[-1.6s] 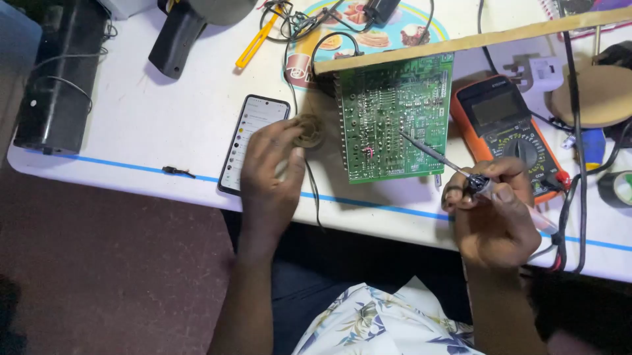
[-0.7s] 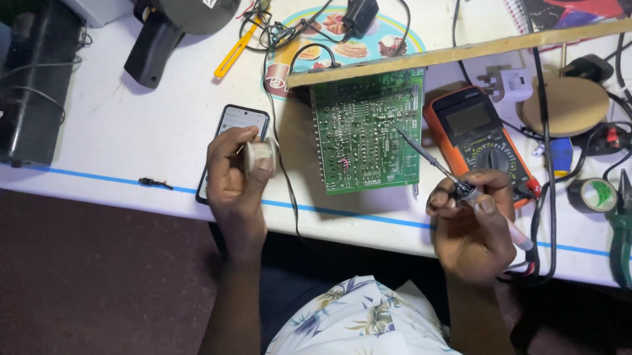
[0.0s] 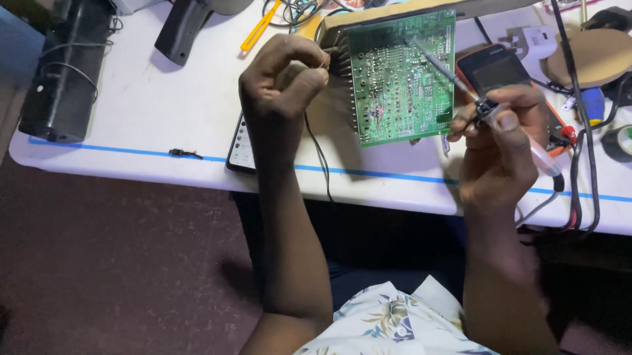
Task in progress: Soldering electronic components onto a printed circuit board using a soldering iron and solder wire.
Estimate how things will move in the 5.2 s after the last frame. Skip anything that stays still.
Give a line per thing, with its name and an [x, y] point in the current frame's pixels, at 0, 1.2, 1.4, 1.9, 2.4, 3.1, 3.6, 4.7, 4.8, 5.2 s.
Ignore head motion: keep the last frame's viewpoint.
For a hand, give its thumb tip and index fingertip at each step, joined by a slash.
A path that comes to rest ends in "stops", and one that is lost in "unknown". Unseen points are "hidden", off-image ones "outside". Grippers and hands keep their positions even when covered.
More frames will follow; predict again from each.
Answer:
soldering iron with translucent handle: [488, 111] [473, 173] [473, 171] [472, 172] [474, 174] [467, 176] [460, 182] stops
small spool of solder wire: [293, 77] [331, 143] [334, 143] [345, 146] [351, 147] [351, 147] [350, 147] [352, 146] [352, 146] [347, 143]
left hand: [320, 73]/[323, 72] [347, 131]/[356, 121] [350, 131]/[358, 121] [357, 128]/[366, 121] [362, 127]/[372, 118] [363, 125]/[370, 116] [362, 127]/[372, 118] [365, 123]/[372, 117] stops
right hand: [499, 117]/[498, 101] [482, 181]/[488, 162] [482, 177]/[482, 158] [485, 180]/[484, 162] [485, 183]/[484, 164] [471, 185]/[481, 169] [461, 192]/[473, 179] [457, 194]/[470, 182] [456, 196]/[467, 181] [459, 192]/[473, 180]

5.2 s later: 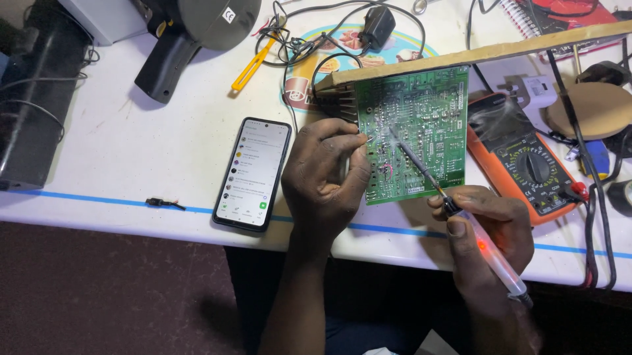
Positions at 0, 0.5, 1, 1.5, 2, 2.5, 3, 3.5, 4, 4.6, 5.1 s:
soldering iron with translucent handle: [453, 208] [456, 208] [455, 208] [459, 208] [455, 208] [466, 210] [466, 213] [469, 213] [467, 213] [470, 214] [460, 219]
right hand: [455, 217]/[468, 204] [460, 218]/[469, 201] [460, 219]/[468, 202] [463, 219]/[472, 201] [461, 219]/[468, 200] [475, 221]/[483, 199] [476, 222]/[482, 203] [481, 224]/[484, 202] [477, 223]/[482, 204] [482, 223]/[486, 202] [466, 228]/[475, 213]

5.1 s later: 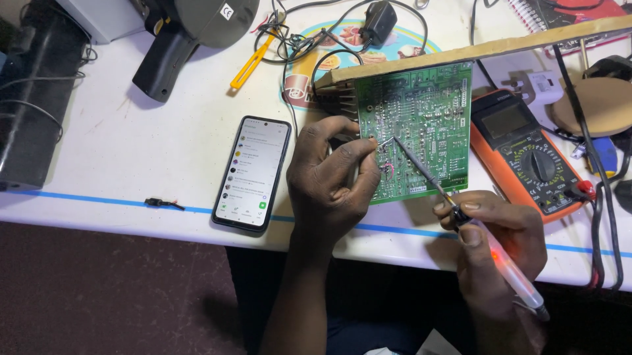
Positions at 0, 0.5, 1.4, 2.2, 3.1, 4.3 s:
soldering iron with translucent handle: [463, 219] [464, 217] [462, 218] [459, 218] [473, 213] [469, 205]
small spool of solder wire: [353, 175] [354, 174] [347, 171] [340, 167] [335, 169] [353, 174]
right hand: [470, 228]/[478, 212] [471, 225]/[480, 212] [467, 227]/[477, 214] [465, 230]/[472, 215] [485, 223]/[487, 202] [480, 212]/[478, 190]

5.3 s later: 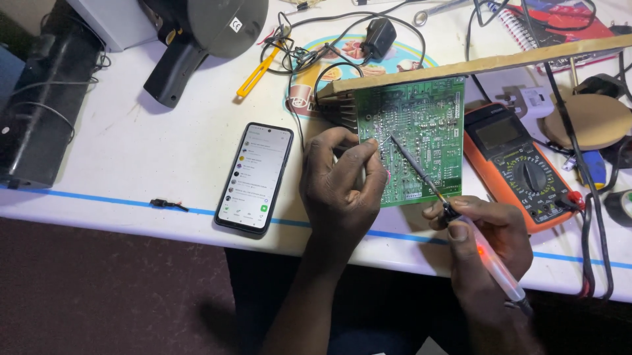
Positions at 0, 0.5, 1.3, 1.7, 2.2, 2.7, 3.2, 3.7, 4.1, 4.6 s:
soldering iron with translucent handle: [452, 214] [449, 214] [458, 211] [466, 209] [457, 209] [454, 211] [470, 212] [462, 211] stops
small spool of solder wire: [359, 177] [357, 175] [351, 172] [360, 175] [360, 174] [360, 174] [340, 170] stops
left hand: [369, 152]/[375, 147] [366, 150]/[373, 142] [363, 149]/[370, 144] [373, 148]/[378, 141] [371, 146]/[376, 139] [372, 146]/[376, 138] [357, 148]/[363, 140] stops
right hand: [456, 224]/[463, 210] [451, 224]/[462, 209] [464, 221]/[469, 202] [474, 216]/[475, 198] [464, 218]/[465, 200] [459, 222]/[465, 205] [481, 220]/[479, 201] [471, 218]/[470, 198] stops

